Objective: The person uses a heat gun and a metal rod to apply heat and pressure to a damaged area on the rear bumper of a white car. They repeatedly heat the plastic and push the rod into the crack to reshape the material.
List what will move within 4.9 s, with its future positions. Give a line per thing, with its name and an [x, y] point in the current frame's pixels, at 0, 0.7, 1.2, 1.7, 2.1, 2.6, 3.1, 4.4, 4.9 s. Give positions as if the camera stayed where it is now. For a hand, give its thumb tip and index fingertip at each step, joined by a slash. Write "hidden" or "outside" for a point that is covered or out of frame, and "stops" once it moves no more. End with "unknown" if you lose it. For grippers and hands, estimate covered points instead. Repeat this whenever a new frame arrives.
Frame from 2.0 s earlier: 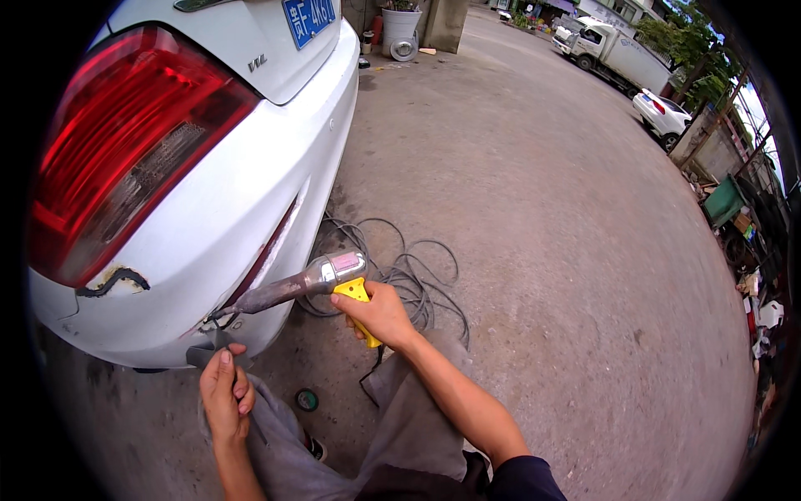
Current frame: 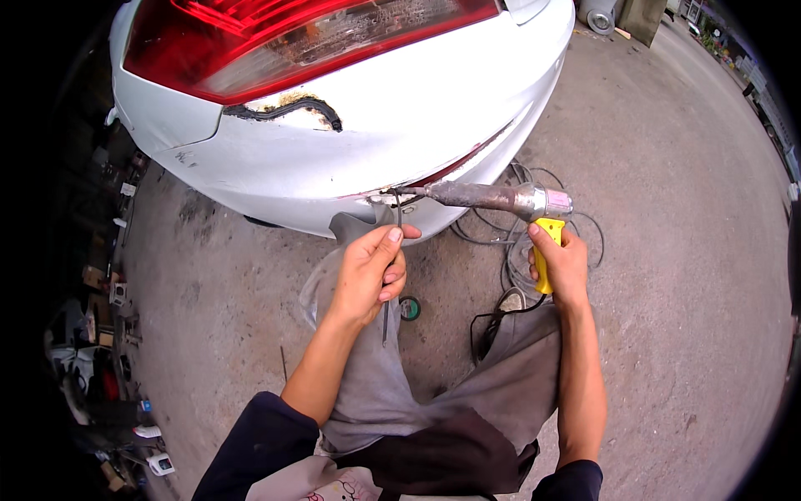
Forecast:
thin dark rod: [393, 266] [389, 266] [388, 265] [386, 267] [384, 265] [380, 266] [377, 264] [386, 261] [387, 264]
left hand: [394, 228]/[416, 237] [395, 226]/[416, 236] [394, 227]/[416, 236] [394, 225]/[416, 235] [391, 225]/[413, 237] [386, 224]/[409, 235] [379, 225]/[398, 236] [394, 222]/[414, 233] [392, 222]/[414, 233]

